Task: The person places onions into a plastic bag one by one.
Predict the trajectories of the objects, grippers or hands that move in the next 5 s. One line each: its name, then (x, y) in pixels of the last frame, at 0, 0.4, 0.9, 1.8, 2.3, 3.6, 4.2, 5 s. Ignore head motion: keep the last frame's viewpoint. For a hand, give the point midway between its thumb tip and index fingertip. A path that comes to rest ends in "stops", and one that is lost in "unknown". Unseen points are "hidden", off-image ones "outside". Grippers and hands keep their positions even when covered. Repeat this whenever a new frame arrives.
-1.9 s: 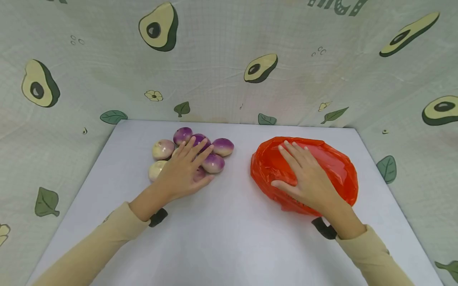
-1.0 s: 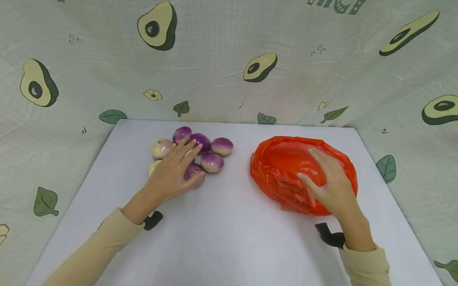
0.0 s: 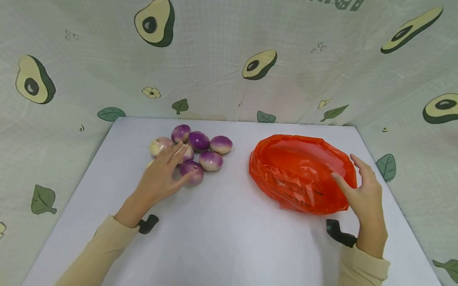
purple and white onion: (191, 172) (191, 172) (191, 172) (190, 171) (192, 170) (193, 172) (212, 164) (256, 153)
red plastic bag: (303, 174) (303, 174) (303, 174) (300, 172) (297, 171) (291, 168) stops
left hand: (188, 163) (183, 163) (184, 169) (190, 173) (191, 171) (191, 174) (209, 168) (256, 154)
right hand: (349, 165) (357, 171) (359, 176) (359, 179) (357, 181) (348, 176) stops

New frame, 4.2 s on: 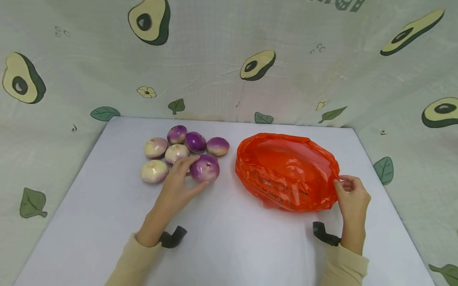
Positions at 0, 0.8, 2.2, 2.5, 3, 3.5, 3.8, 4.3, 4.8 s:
purple and white onion: (205, 168) (249, 158) (262, 170) (263, 172) (266, 175) stops
left hand: (203, 172) (250, 158) (265, 171) (263, 173) (269, 172) (269, 168) (255, 166) (225, 166) (210, 167)

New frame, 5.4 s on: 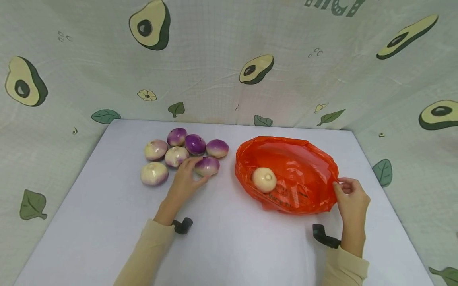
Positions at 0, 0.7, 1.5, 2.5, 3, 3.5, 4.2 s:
purple and white onion: (207, 166) (207, 166) (208, 168) (211, 176) (218, 180) (235, 180) (273, 187)
left hand: (205, 168) (207, 166) (208, 169) (210, 178) (217, 183) (234, 185) (276, 191)

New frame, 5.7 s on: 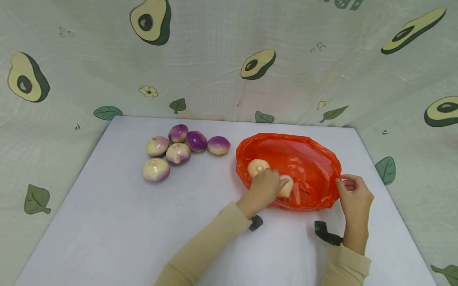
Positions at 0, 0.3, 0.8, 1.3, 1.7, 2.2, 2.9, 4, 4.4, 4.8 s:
left hand: (284, 184) (278, 179) (280, 178) (277, 170) (265, 165) (238, 160) (202, 156) (170, 161) (158, 164) (153, 165)

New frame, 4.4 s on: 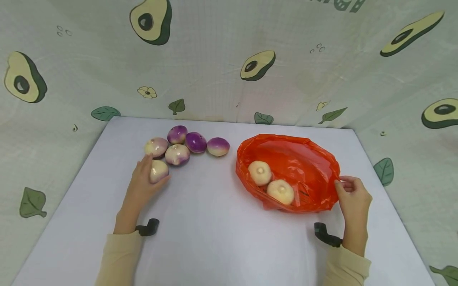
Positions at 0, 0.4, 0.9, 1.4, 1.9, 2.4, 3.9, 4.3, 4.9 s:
mostly white onion: (157, 171) (155, 171) (154, 171) (154, 172) (156, 171) (171, 170) (250, 168) (264, 171) (270, 177)
left hand: (157, 166) (153, 166) (151, 170) (152, 170) (154, 169) (169, 168) (254, 169) (270, 172) (273, 178)

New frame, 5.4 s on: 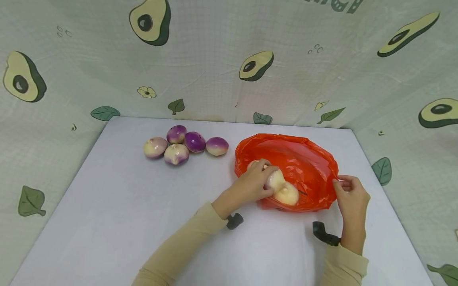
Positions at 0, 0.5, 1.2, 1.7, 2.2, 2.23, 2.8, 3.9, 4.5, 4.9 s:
mostly white onion: (273, 180) (278, 190) (280, 193) (275, 190) stops
left hand: (278, 181) (283, 190) (286, 192) (263, 177) (235, 157) (234, 156) (219, 149) (218, 144) stops

